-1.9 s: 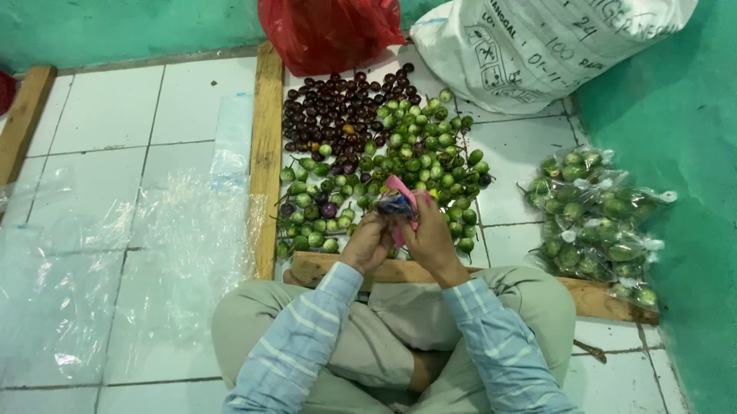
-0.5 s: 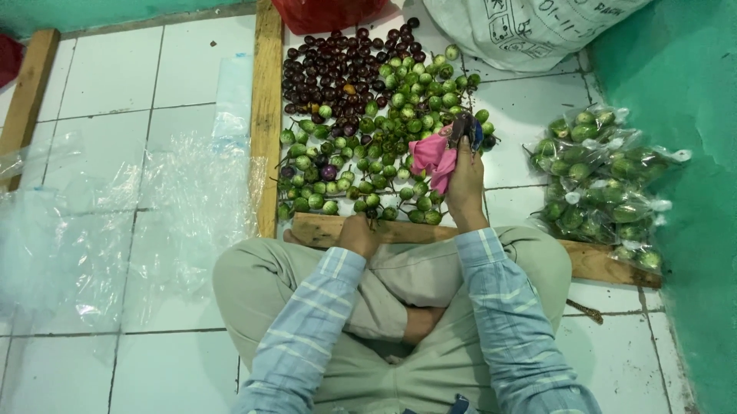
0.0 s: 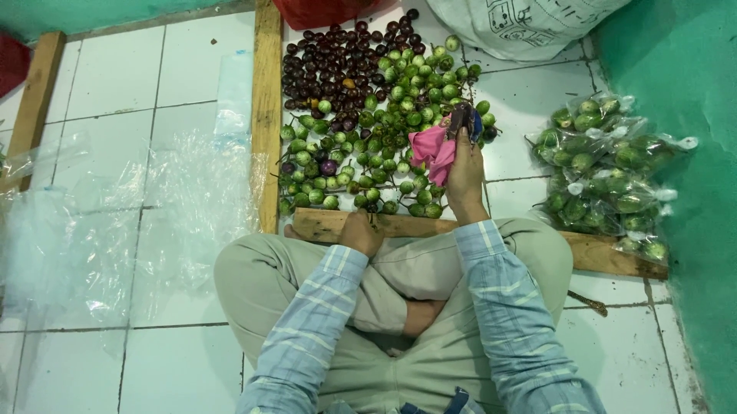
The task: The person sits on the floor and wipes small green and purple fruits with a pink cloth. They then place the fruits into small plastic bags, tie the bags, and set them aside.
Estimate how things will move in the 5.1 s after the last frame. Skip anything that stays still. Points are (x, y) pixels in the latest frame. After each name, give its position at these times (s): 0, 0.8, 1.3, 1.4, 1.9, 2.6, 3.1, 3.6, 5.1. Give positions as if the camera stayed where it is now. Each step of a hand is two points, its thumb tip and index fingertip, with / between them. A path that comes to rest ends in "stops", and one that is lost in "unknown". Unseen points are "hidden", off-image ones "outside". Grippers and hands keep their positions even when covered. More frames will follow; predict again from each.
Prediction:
pink cloth with dark patch: (443, 144) (451, 141) (450, 138) (449, 136) (433, 141) (410, 154) (394, 154) (444, 136) (404, 148)
small round green fruit: hidden hidden hidden hidden (400, 158) (390, 163) (377, 152) (365, 143) (387, 162)
left hand: (380, 230)/(366, 223) (391, 213)/(384, 199) (430, 204)/(431, 195) (424, 204)/(423, 198) (404, 179)/(398, 156) (404, 176)/(400, 164) (391, 162)/(399, 159) (370, 152)/(370, 136) (383, 159)/(388, 164)
right hand: (462, 123)/(450, 138) (470, 125)/(456, 135) (472, 115)/(456, 134) (471, 112)/(455, 131) (448, 116)/(432, 135) (408, 144)/(406, 173) (389, 161)/(393, 160) (463, 122)/(447, 153) (409, 149)/(399, 167)

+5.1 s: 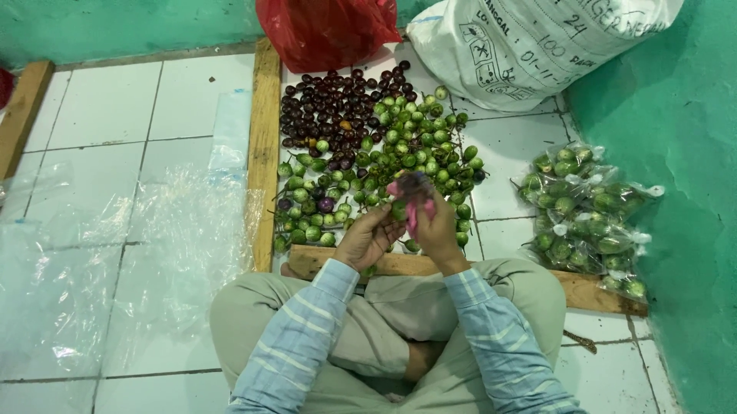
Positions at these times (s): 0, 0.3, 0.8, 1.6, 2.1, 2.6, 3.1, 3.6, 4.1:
pink cloth with dark patch: (412, 197) (405, 204) (413, 199) (405, 204) (439, 196) (435, 206) (434, 205) (431, 197) (429, 194)
small round green fruit: (398, 212) (397, 210) (394, 207) (394, 247) (394, 267) stops
left hand: (389, 205)/(393, 210) (397, 211)/(399, 202) (395, 209)/(395, 195) (403, 225)/(396, 215) (398, 259)/(393, 250) (392, 264)/(388, 259) (391, 263)/(384, 256) (346, 232)/(332, 228) (411, 269)/(408, 265)
right hand: (417, 198)/(407, 215) (397, 206)/(398, 188) (414, 196)/(405, 190) (387, 222)/(394, 208) (429, 190)/(431, 202) (424, 204)/(426, 204) (424, 201)/(426, 203) (420, 194)/(426, 193) (419, 191)/(424, 193)

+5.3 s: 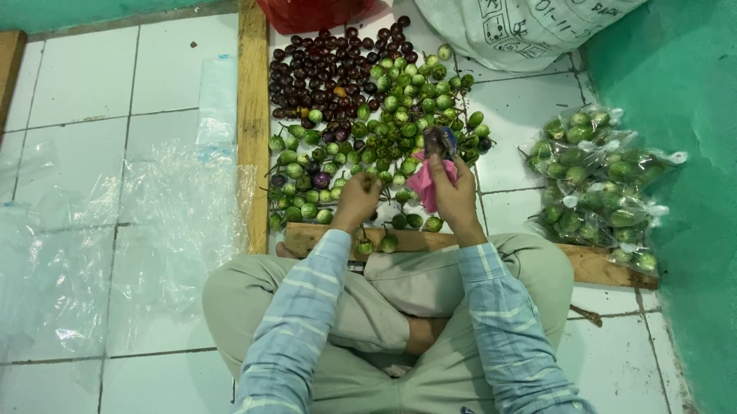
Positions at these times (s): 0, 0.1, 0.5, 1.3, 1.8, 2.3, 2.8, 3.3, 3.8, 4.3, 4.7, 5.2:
pink cloth with dark patch: (433, 164) (431, 164) (406, 173) (401, 175) (407, 178) (412, 180) (426, 169) (415, 176) (403, 182) (396, 182) (416, 176) (406, 186)
small round green fruit: (371, 181) (382, 174) hidden hidden hidden hidden (395, 178) stops
left hand: (380, 182)/(374, 179) (377, 171)/(378, 170) (404, 188)/(409, 186) (392, 179)/(396, 180) (398, 180)/(403, 173) (409, 188)/(404, 174) (392, 171)/(398, 177) (389, 180)/(395, 169) (391, 189)/(390, 172) (381, 183)/(386, 191) (389, 184)/(396, 177) (402, 194)/(396, 178)
right hand: (428, 155)/(423, 165) (440, 148)/(424, 168) (394, 178)/(408, 182) (402, 179)/(397, 167) (399, 183)/(398, 173) (402, 182)/(404, 168) (423, 170)/(420, 168) (405, 169)/(399, 177) (398, 180)/(395, 174) (386, 191)/(392, 163) (418, 167)/(404, 165) (391, 189)/(397, 171)

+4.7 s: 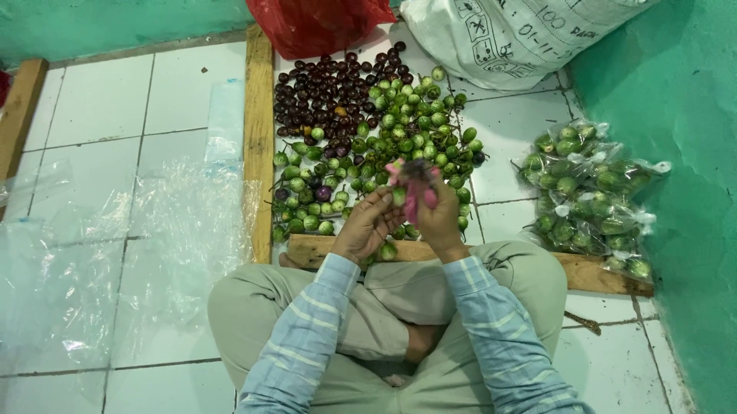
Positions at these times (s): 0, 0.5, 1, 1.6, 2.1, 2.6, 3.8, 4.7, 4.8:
pink cloth with dark patch: (416, 187) (408, 198) (415, 189) (400, 198) (406, 196) (411, 206) (417, 219) stops
small clear plastic bag: hidden hidden hidden hidden hidden hidden hidden (215, 202) (236, 191)
small round green fruit: (398, 197) (397, 195) (395, 194) hidden hidden hidden hidden hidden (350, 260)
left hand: (391, 197)/(398, 190) (403, 206)/(397, 191) (390, 197)/(395, 188) (389, 204)/(389, 214) (341, 243)/(341, 253) (351, 248)/(342, 252) (208, 264)/(193, 266) (199, 206)/(219, 221) (212, 181)/(229, 212)
right hand: (419, 180)/(405, 178) (393, 202)/(399, 185) (410, 177)/(399, 193) (393, 192)/(394, 199) (403, 189)/(401, 191) (403, 226)/(417, 200) (199, 263)/(204, 256) (228, 220)/(225, 208) (256, 214)/(252, 196)

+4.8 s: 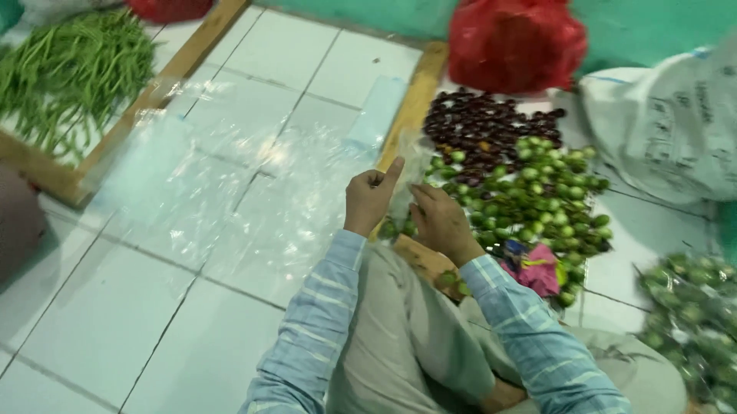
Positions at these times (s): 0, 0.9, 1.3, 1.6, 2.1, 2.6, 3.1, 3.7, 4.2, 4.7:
small clear plastic bag: (404, 178) (524, 206) (523, 231) (541, 217) (522, 215) (517, 212) (507, 194) (525, 211) (519, 225) (514, 223)
small round green fruit: (465, 287) (465, 287) (465, 287) (465, 287) (465, 287) (491, 269) (530, 240) (529, 228) hidden hidden
left hand: (397, 162)/(390, 194) (512, 212)/(510, 214) (522, 218)/(512, 224) (502, 227)/(505, 221) (502, 210)/(499, 212) (496, 212)/(496, 210) (495, 213)/(494, 214) (516, 230)/(515, 228) (498, 222)/(501, 218) (495, 208)/(498, 213)
right hand: (407, 205)/(410, 188) (543, 229)/(541, 223) (537, 227)/(536, 213) (531, 240)/(543, 216) (524, 244)/(535, 244) (471, 296)/(480, 291) (539, 245)/(533, 229) (530, 231)/(547, 220) (539, 231)/(536, 226) (527, 234)/(526, 230)

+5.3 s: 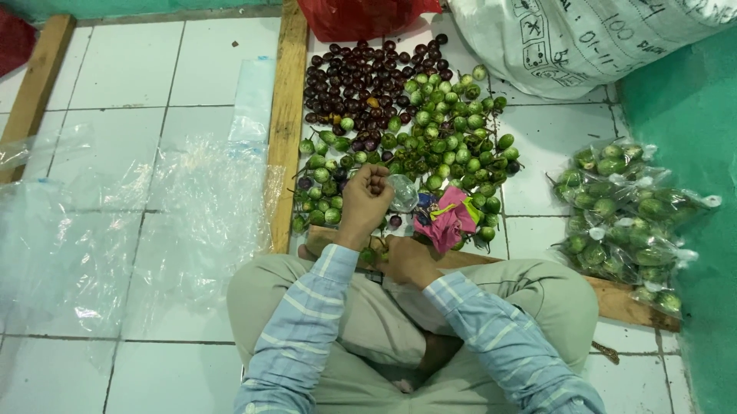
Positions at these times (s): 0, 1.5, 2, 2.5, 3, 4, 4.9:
small clear plastic bag: (401, 192) (395, 193) (400, 197) (400, 194) (407, 194) (401, 202) (440, 178)
small round green fruit: (368, 255) (368, 255) (364, 249) (400, 204) hidden hidden hidden
left hand: (385, 186)/(387, 176) (381, 184)/(386, 175) (383, 184)/(388, 182) (388, 176)/(389, 174) (402, 181)/(406, 183) (387, 175)/(400, 170) (409, 201)/(415, 211)
right hand: (378, 269)/(390, 252) (375, 243)/(375, 234) (363, 263)/(361, 253) (400, 218)/(424, 161) (406, 199)/(407, 182) (409, 201)/(408, 205) (517, 144)/(504, 155)

